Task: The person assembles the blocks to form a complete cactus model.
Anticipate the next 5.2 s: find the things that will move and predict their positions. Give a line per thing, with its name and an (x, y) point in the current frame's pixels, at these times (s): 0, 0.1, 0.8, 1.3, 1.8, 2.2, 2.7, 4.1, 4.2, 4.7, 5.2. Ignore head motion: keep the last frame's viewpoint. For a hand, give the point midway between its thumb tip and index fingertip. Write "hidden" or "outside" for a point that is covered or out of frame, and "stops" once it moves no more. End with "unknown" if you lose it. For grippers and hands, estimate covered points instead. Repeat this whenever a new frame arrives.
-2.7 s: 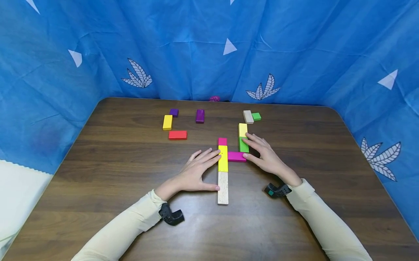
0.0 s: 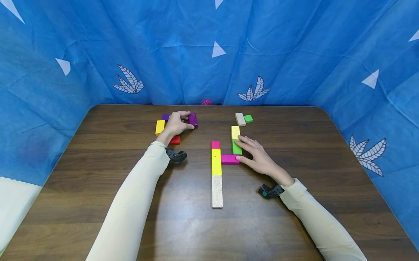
purple rectangular block: (193, 120) (196, 120) (210, 132) (210, 135) (212, 134) stops
left hand: (191, 119) (193, 119) (208, 132) (209, 134) (209, 135) (210, 135) (211, 134) (217, 171) stops

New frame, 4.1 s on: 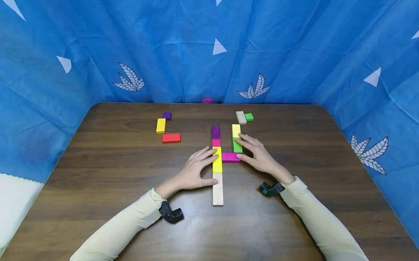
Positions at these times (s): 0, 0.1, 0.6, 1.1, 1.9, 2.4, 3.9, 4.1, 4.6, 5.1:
short natural wood block: (241, 117) (241, 117) (241, 117) (241, 117) (242, 115) (230, 108) (216, 119) stops

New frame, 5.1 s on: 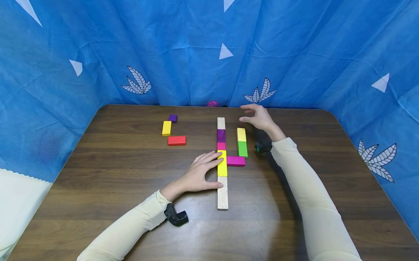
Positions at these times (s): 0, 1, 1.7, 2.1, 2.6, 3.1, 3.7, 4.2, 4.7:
small green square block: (255, 120) (255, 120) (254, 120) (254, 120) (254, 120) (249, 113) (228, 109) (221, 113) (221, 115)
right hand: (241, 113) (258, 119) (254, 118) (256, 119) (258, 119) (252, 112) (231, 108) (224, 111) (224, 113)

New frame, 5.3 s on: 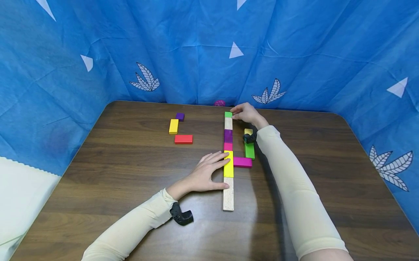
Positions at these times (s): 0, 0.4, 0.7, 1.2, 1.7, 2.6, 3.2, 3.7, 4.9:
red rectangular block: (183, 139) (183, 139) (183, 139) (183, 139) (183, 139) (183, 139) (183, 139) (184, 139) (201, 135)
right hand: (232, 113) (237, 110) (244, 114) (255, 140) (250, 150) (248, 153) unknown

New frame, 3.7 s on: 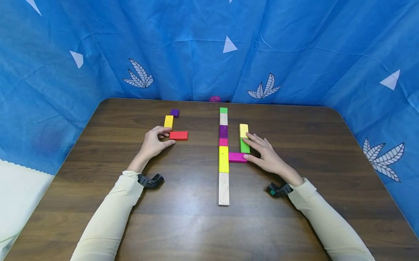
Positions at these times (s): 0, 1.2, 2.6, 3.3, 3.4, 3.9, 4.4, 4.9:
red rectangular block: (179, 136) (196, 131) (211, 132) stops
left hand: (171, 135) (188, 131) (204, 131) (205, 132) (205, 132) (180, 112) (167, 118) (166, 122)

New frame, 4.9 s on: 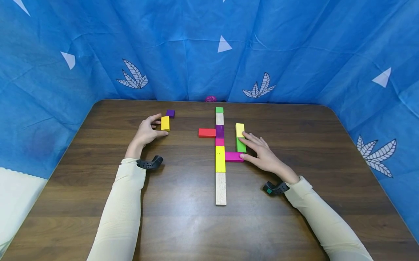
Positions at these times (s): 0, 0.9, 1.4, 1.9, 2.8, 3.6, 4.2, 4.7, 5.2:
golden yellow rectangular block: (165, 123) (162, 123) (170, 116) (192, 116) (198, 123) stops
left hand: (162, 123) (157, 122) (165, 116) (188, 116) (194, 122) (196, 122) (196, 123) (196, 123) (189, 117)

